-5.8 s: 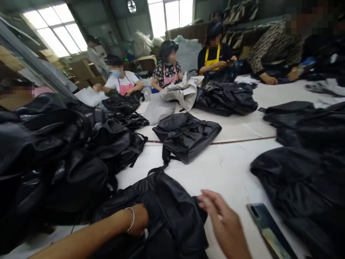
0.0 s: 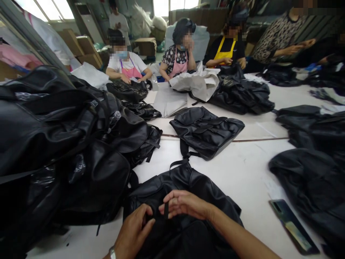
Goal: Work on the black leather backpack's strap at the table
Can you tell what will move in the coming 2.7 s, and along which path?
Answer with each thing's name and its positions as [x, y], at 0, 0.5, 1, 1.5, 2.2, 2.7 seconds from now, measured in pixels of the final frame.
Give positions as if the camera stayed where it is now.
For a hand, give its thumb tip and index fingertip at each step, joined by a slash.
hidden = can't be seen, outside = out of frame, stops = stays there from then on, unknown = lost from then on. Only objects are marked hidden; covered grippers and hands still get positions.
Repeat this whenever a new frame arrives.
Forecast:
black leather backpack: [181, 214] [181, 210] [183, 206] [182, 203] [184, 206] [182, 206]
left hand: [152, 220]/[151, 217] [151, 220]/[151, 210] [149, 219]/[145, 211] unknown
right hand: [173, 203]/[167, 201] [175, 195]/[172, 194] [166, 211]/[155, 201] [169, 212]/[157, 202] [155, 226]/[153, 208] [169, 207]/[163, 209]

